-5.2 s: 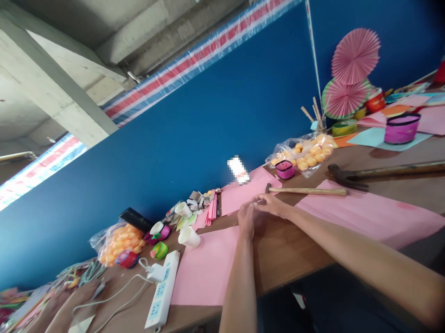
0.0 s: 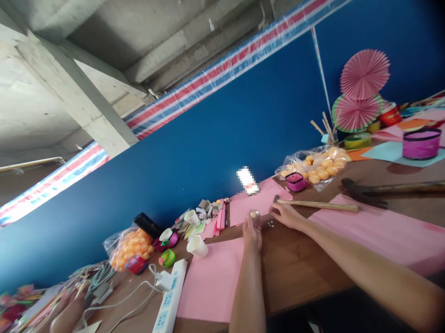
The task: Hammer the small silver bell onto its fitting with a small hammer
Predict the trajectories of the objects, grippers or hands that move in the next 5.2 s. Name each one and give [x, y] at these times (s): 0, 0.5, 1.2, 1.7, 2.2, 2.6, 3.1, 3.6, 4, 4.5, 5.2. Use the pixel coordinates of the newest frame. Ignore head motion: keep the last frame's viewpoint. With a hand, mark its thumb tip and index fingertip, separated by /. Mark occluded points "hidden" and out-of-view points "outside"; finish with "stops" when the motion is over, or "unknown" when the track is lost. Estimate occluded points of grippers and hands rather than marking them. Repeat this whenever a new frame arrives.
left hand: [248, 214]/[247, 207] [256, 214]/[253, 208] [261, 215]/[255, 207] [264, 216]/[259, 209] [268, 219]/[260, 208] [268, 219]/[260, 207] [270, 222]/[261, 207] stops

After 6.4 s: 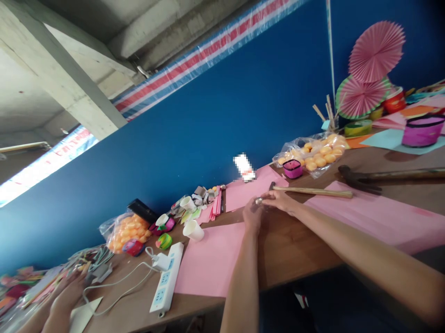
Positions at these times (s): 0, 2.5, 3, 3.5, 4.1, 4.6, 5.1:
small hammer with light wooden handle: [311, 191] [311, 191] [311, 191] [311, 191] [310, 191] [301, 183] [290, 190]
small silver bell: hidden hidden hidden [223, 190] [247, 202] [252, 202] [251, 202]

